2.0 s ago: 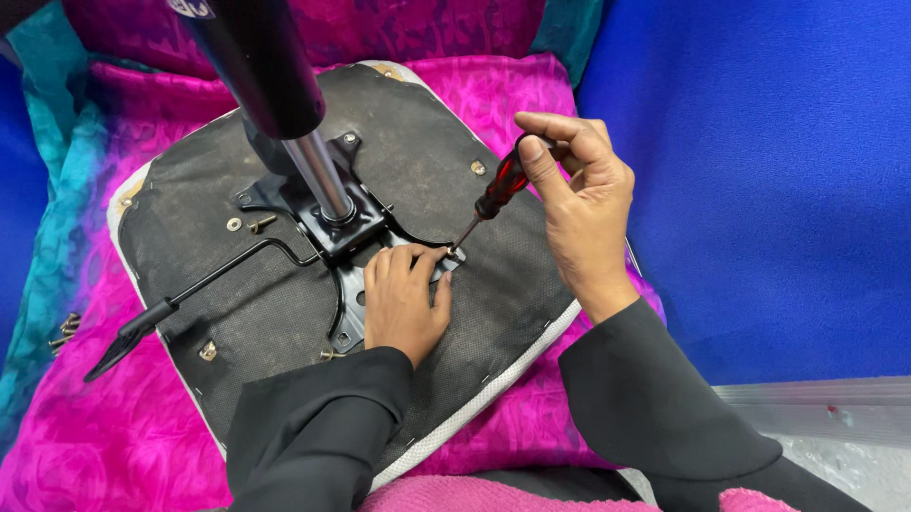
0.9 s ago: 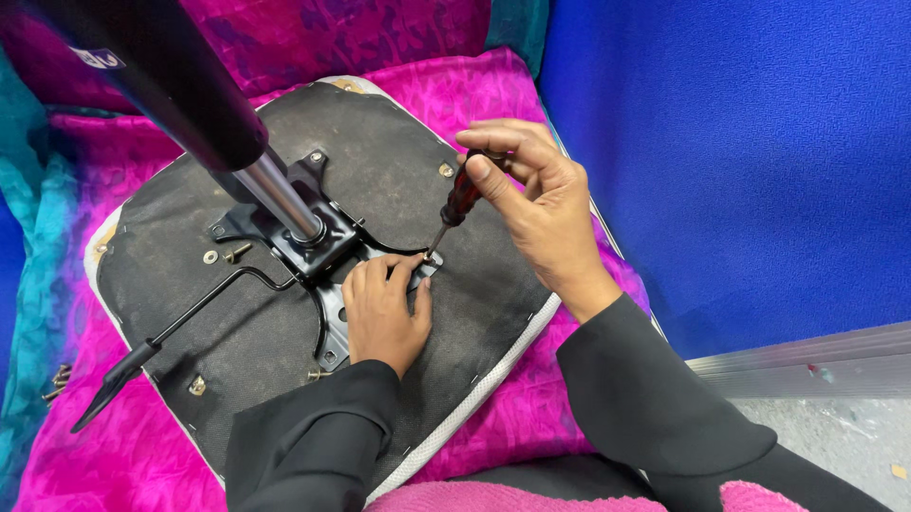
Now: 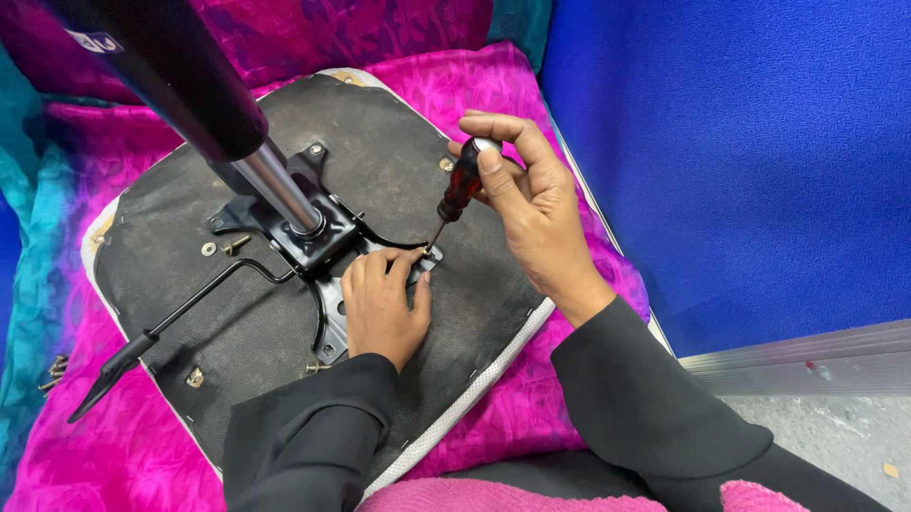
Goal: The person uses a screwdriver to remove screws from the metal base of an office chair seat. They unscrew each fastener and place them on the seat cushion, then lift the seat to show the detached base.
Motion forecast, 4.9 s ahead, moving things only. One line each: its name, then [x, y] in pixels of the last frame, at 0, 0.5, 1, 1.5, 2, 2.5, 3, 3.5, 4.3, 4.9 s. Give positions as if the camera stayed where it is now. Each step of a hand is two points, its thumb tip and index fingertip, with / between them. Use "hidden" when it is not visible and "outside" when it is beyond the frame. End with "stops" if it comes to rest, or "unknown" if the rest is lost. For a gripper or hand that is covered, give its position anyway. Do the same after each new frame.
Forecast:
right hand: [486, 154]/[468, 127] [469, 166]/[459, 136] [477, 157]/[449, 140] [469, 166]/[460, 139] [495, 148]/[472, 129] [479, 165]/[479, 128] [498, 157]/[477, 127] [468, 171]/[467, 131] [469, 167]/[469, 125] [492, 154]/[475, 131]

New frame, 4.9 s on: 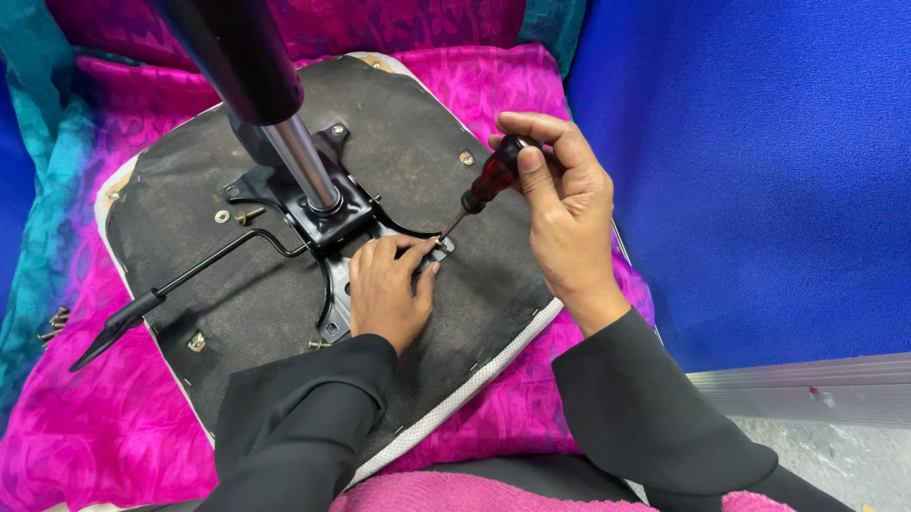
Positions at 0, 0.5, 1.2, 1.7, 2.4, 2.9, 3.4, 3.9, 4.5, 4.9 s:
red and black screwdriver: [485, 185] [482, 187] [483, 182] [479, 184] [482, 180] [485, 176] [480, 173] [474, 176] [475, 171] [475, 166]
right hand: [522, 145]/[506, 121] [492, 161]/[501, 127] [517, 140]/[501, 113] [492, 155]/[500, 118] [519, 139]/[507, 125] [530, 125]/[515, 109] [524, 125]/[512, 107] [510, 124]/[496, 101] [509, 108]/[495, 97] [514, 107]/[496, 79]

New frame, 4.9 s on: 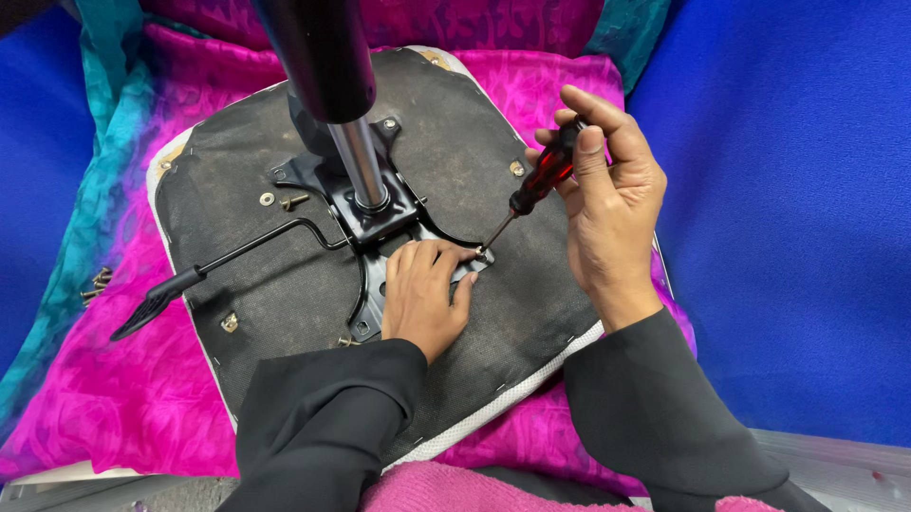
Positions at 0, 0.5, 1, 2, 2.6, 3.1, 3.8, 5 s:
right hand: [588, 132]/[572, 100] [573, 126]/[564, 105] [576, 136]/[570, 109] [595, 145]/[584, 124] [570, 156]/[591, 100] [599, 141]/[595, 113] [602, 137]/[585, 114] [595, 139]/[574, 120]

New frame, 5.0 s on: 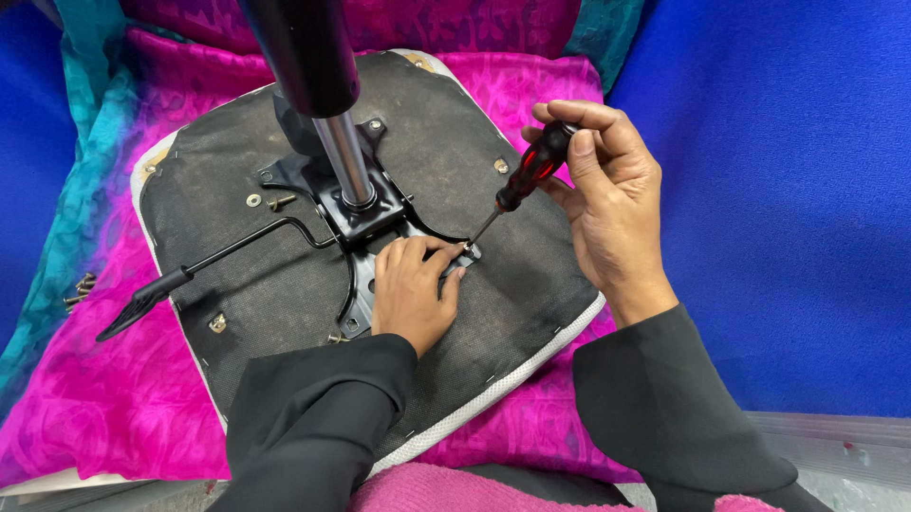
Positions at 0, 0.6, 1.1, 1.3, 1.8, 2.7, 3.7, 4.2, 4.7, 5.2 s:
right hand: [575, 129]/[555, 111] [579, 126]/[557, 110] [576, 132]/[560, 112] [579, 132]/[562, 107] [560, 140]/[563, 117] [560, 138]/[567, 118] [565, 140]/[568, 116] [586, 131]/[567, 102] [582, 132]/[559, 107] [568, 139]/[574, 110]

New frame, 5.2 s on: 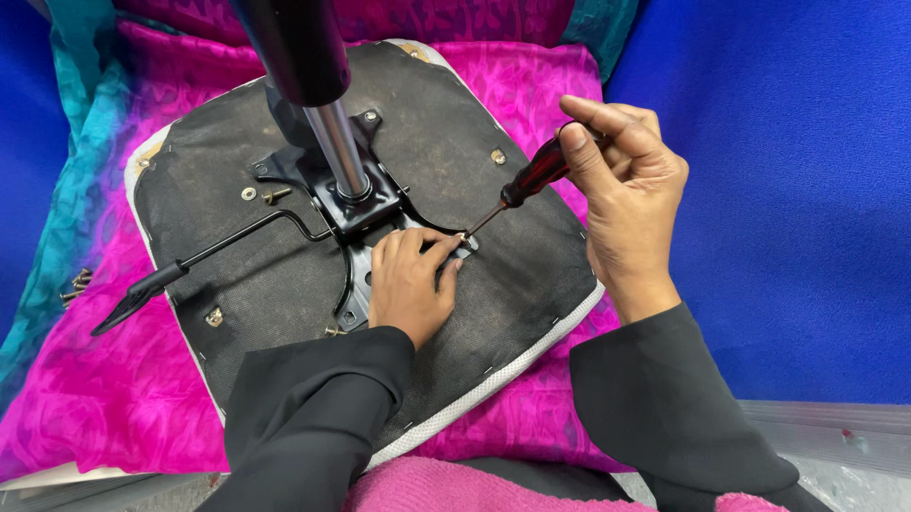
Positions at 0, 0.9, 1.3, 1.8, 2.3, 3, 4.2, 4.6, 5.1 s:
red and black screwdriver: [531, 178] [534, 184] [519, 184] [501, 183] [491, 172] [496, 160] stops
right hand: [565, 131]/[571, 102] [595, 145]/[585, 120] [549, 149]/[558, 126] [515, 149]/[522, 133] [533, 116]/[508, 107] [527, 98]/[510, 66] [552, 98]/[541, 92] [533, 100]/[518, 84] [517, 104]/[517, 85]

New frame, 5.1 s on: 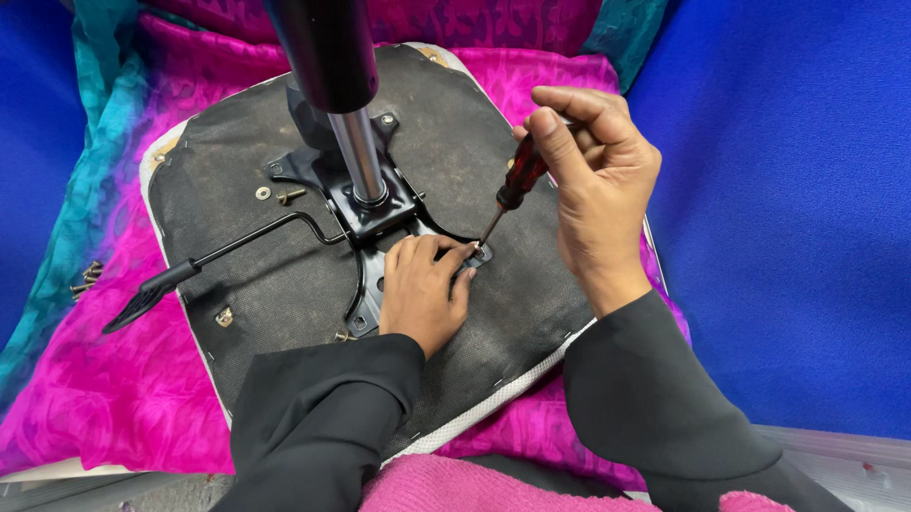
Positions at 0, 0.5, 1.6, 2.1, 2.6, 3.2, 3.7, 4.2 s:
red and black screwdriver: [521, 175] [540, 180] [545, 183] [531, 179] [537, 182] [541, 177] [552, 178] [536, 184]
right hand: [541, 114]/[541, 96] [611, 112]/[580, 110] [627, 122]/[583, 121] [573, 120]/[559, 97] [564, 128]/[585, 114] [599, 130]/[581, 116] [619, 123]/[609, 102] [560, 130]/[590, 132]

